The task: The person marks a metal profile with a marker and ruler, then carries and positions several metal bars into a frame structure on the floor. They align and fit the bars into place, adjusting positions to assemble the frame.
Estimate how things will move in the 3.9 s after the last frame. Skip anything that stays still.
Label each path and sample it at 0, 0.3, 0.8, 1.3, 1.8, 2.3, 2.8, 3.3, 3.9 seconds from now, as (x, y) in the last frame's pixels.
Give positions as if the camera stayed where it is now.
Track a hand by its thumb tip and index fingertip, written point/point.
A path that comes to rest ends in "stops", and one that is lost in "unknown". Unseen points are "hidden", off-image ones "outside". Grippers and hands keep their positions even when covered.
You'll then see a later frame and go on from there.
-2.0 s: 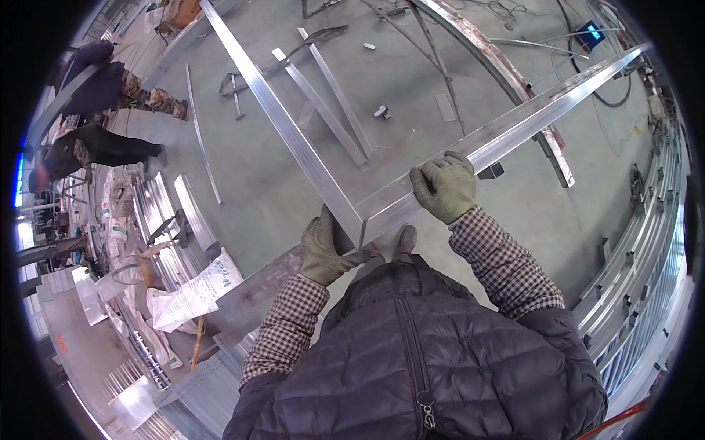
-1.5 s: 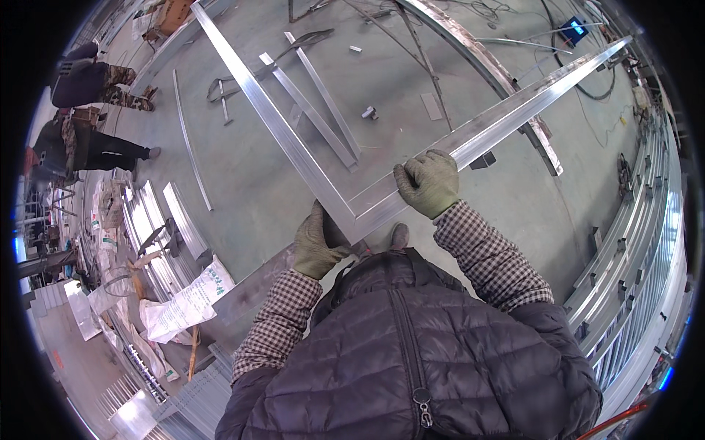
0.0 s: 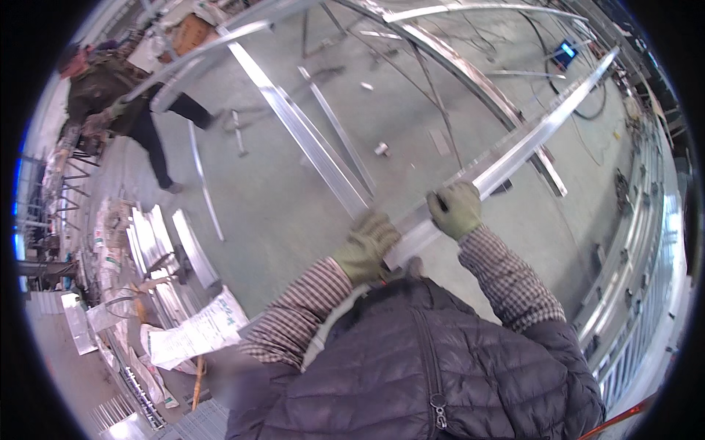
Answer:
long wide aluminium profile: (529, 145) (537, 142) (545, 132) (568, 107) stops
thin aluminium strip: hidden hidden (542, 103) (542, 103) (542, 103) (552, 98) (533, 97) (554, 83) (575, 87)
left hand: (393, 270)/(393, 236) (395, 272)/(398, 235) (386, 269)/(392, 235) (394, 275)/(388, 245) (506, 231)/(515, 218) (521, 108)/(514, 106) (511, 123)/(505, 119) (526, 107)/(516, 112) (538, 153)/(519, 141)
right hand: (430, 196)/(440, 204) (427, 199)/(434, 201) (422, 200)/(427, 203) (453, 245)/(452, 246) (508, 253)/(502, 256) (528, 269)/(523, 275) (526, 286)/(520, 294) (567, 137)/(560, 134) (539, 108)/(530, 112)

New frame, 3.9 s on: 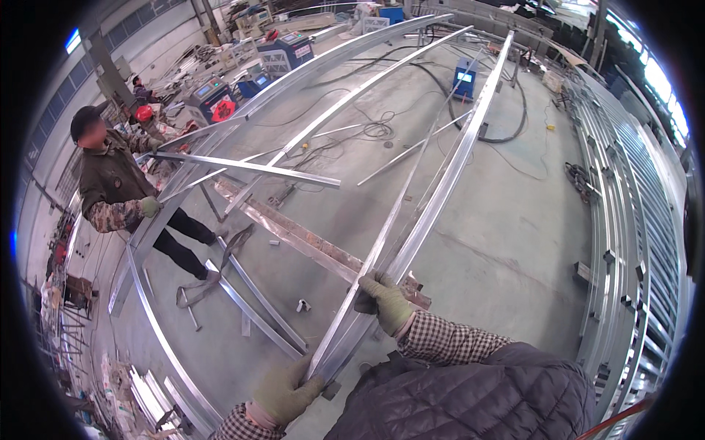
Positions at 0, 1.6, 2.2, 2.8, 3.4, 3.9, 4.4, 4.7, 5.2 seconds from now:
thin aluminium strip: (383, 236) (336, 305) (339, 339) (325, 337) hidden hidden hidden hidden hidden
left hand: (323, 382)/(319, 359) (293, 390)/(287, 376) outside/(243, 439) (231, 425)/(220, 418) (350, 330)/(349, 321) (488, 271)/(488, 263) (539, 202)/(535, 199) (533, 191)/(527, 191) (527, 132)/(523, 133)
right hand: (362, 277)/(361, 278) (348, 331)/(346, 326) (343, 348)/(342, 341) (334, 336)/(325, 330) (484, 372)/(485, 372) (524, 351)/(521, 355) (551, 315)/(547, 321) (542, 284)/(537, 290) (562, 209)/(560, 215)

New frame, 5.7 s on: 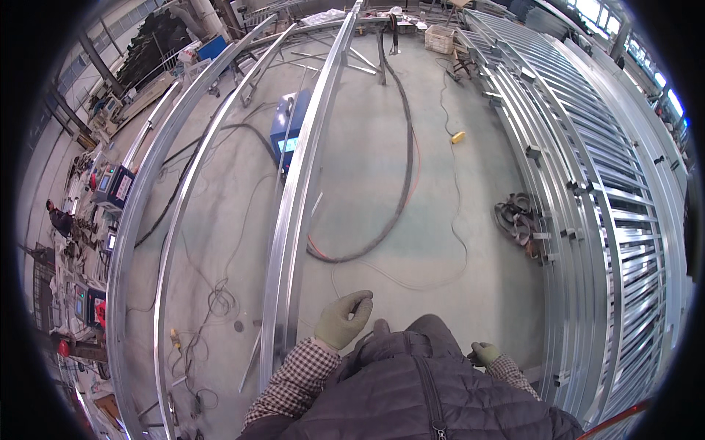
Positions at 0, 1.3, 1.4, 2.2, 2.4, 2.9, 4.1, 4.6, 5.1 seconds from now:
thin aluminium strip: hidden (285, 109) (285, 109) (279, 128) (285, 143) (287, 159) (304, 123) (297, 113) (309, 118)
left hand: (369, 304)/(368, 297) (331, 100)/(317, 105) (333, 99)/(319, 103) (341, 104)/(323, 106) (340, 102)/(327, 106) (337, 105)/(328, 106) (309, 111)/(287, 121) (317, 92)/(313, 100) (328, 94)/(322, 101)
right hand: (472, 343)/(470, 354) (424, 122)/(428, 130) (410, 102)/(412, 109) (302, 103)/(300, 105) (304, 111)/(298, 113) (309, 116)/(309, 115) (330, 67)/(327, 66) (330, 55)/(322, 57) (340, 58)/(335, 59)

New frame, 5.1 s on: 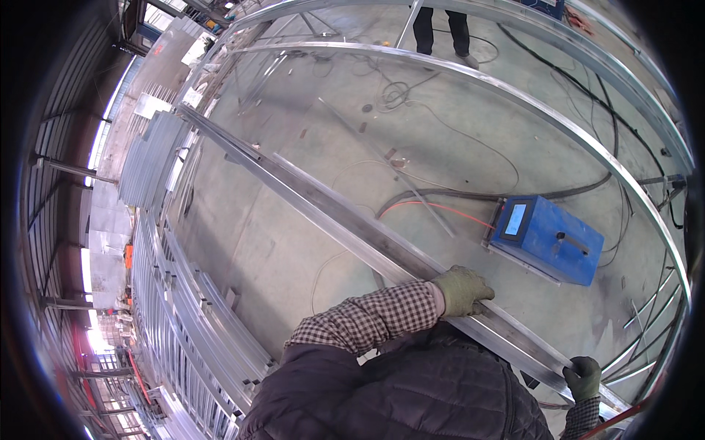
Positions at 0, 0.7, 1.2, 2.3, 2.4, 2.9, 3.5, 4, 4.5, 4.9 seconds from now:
thin aluminium strip: (424, 260) (510, 327) (522, 339) (497, 372) (495, 373) (495, 371) (502, 343) (474, 312) (411, 257) (357, 207)
left hand: (480, 314)/(484, 299) (464, 307)/(469, 299) (450, 300)/(458, 293) (447, 309)/(450, 306) (448, 310)/(450, 306) (449, 310)/(454, 307) (465, 317)/(474, 306) (429, 322)/(437, 310) (324, 304)/(324, 295) (292, 263)/(294, 253)
right hand: (566, 372)/(573, 364) (548, 364)/(552, 366) (545, 361)/(550, 354) (543, 360)/(545, 359) (541, 360)/(543, 360) (537, 361)/(539, 360) (551, 369)/(556, 365) (560, 356)/(561, 352) (442, 287)/(441, 273) (382, 233)/(379, 217)

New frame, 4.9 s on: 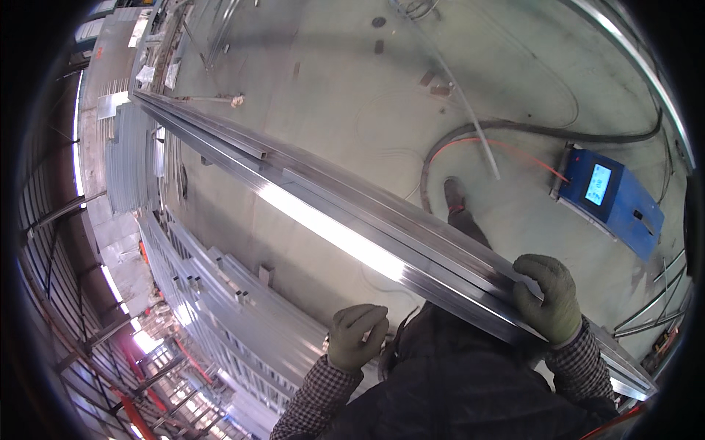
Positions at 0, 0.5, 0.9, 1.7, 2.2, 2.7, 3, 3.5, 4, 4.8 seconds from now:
thin aluminium strip: (518, 288) (453, 240) (334, 218) hidden hidden hidden hidden hidden hidden hidden
left hand: (382, 322)/(384, 312) (326, 277)/(325, 264) (280, 256)/(282, 247) (97, 309)/(88, 311) (103, 274)/(96, 270) (108, 270)/(105, 263) (125, 231)/(126, 224) (220, 233)/(228, 237) (190, 200)/(197, 200) (182, 195)/(188, 194)
right hand: (523, 285)/(522, 265) (448, 236)/(445, 212) (324, 224)/(319, 206) (216, 212)/(219, 205) (197, 208)/(200, 202) (186, 216)/(188, 211) (182, 200)/(186, 196) (175, 181)/(181, 178) (200, 143)/(208, 140) (191, 140)/(198, 137)

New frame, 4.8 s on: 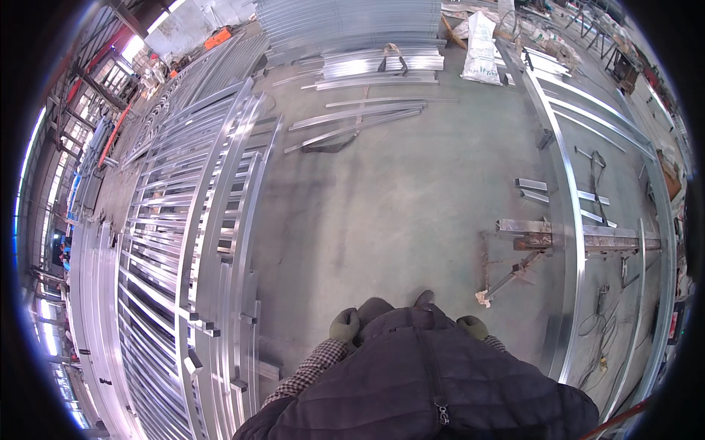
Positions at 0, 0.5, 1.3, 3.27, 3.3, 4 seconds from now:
left hand: (355, 312)/(355, 312) (371, 267)/(370, 267) (403, 287)/(404, 283) outside outside outside
right hand: (457, 322)/(458, 321) (456, 328)/(455, 329) (375, 382)/(373, 381) outside outside outside

